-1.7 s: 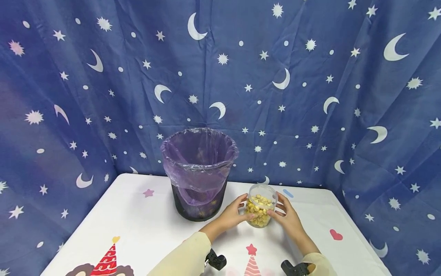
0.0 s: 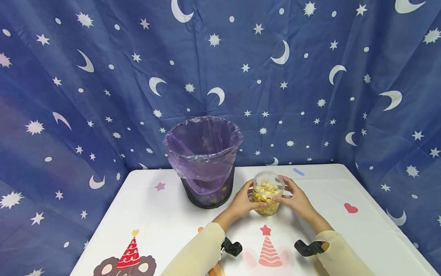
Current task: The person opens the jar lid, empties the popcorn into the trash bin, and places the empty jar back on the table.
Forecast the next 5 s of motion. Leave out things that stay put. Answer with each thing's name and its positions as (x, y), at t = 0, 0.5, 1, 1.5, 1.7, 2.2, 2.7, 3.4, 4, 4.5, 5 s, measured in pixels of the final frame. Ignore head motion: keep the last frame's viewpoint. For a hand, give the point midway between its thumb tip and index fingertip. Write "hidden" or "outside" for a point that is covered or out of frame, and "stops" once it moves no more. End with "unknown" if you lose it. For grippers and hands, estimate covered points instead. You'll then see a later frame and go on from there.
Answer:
clear plastic jar: (267, 195) (267, 196) (265, 199) (265, 200) (265, 201) (265, 205) (263, 212) (260, 222) (258, 228) stops
clear round jar lid: (269, 182) (268, 184) (267, 185) (266, 186) (266, 187) (266, 192) (265, 200) (262, 210) (260, 218) stops
yellow popcorn: (266, 199) (266, 200) (264, 201) (264, 202) (264, 202) (264, 207) (263, 214) (259, 223) (258, 228) stops
left hand: (262, 190) (260, 192) (258, 194) (259, 194) (258, 196) (259, 200) (257, 207) (254, 216) (251, 223) (250, 227) (250, 227)
right hand: (275, 186) (273, 187) (272, 189) (272, 189) (273, 190) (272, 194) (272, 202) (268, 212) (266, 219) stops

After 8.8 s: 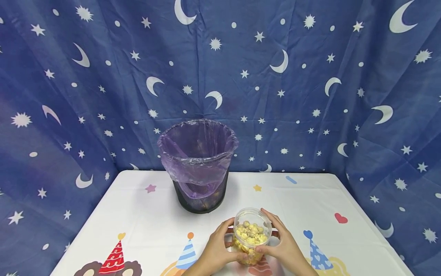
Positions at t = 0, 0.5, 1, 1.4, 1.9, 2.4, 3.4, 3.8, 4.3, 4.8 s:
clear round jar lid: (253, 226) (256, 224) (260, 223) (269, 219) (280, 210) (284, 211) (289, 214) stops
right hand: (256, 225) (260, 223) (264, 222) (274, 219) (284, 210) (288, 209) (293, 212) stops

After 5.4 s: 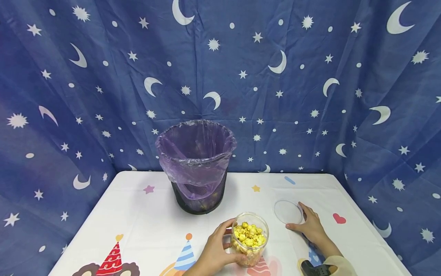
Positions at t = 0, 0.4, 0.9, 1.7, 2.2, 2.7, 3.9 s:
right hand: (292, 214) (291, 214) (291, 214) (296, 203) (283, 157) (244, 133) (230, 140)

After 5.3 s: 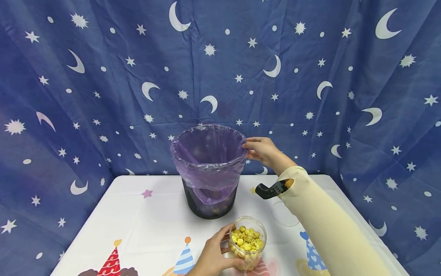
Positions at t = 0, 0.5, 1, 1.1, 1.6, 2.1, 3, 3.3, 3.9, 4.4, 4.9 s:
clear plastic jar: (247, 244) (247, 244) (246, 244) (246, 244) (242, 244) (238, 240) (222, 228) (211, 215) (185, 170) (180, 147) (183, 134)
black trash bin with purple liner: (209, 171) (222, 173) (228, 173) stops
yellow popcorn: (247, 243) (247, 243) (246, 244) (246, 243) (242, 244) (238, 239) (222, 229) (211, 218) (183, 174) (177, 150) (183, 137)
left hand: (240, 240) (239, 240) (239, 241) (239, 241) (235, 240) (230, 236) (215, 222) (203, 211) (179, 167) (178, 143) (184, 133)
right hand: (244, 143) (257, 144) (262, 145) stops

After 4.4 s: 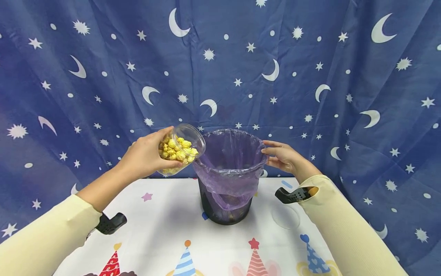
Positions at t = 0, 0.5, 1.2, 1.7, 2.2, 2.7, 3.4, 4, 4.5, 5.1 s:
clear plastic jar: (180, 150) (183, 137) (189, 136) (192, 134) (192, 132) (194, 132) (194, 131) (198, 131) (201, 132) (201, 131)
yellow popcorn: (177, 153) (182, 140) (193, 139) (196, 138) (196, 138) (201, 141) (197, 141) (199, 142) (204, 146) (225, 208)
left hand: (177, 146) (184, 136) (191, 135) (195, 135) (197, 136) stops

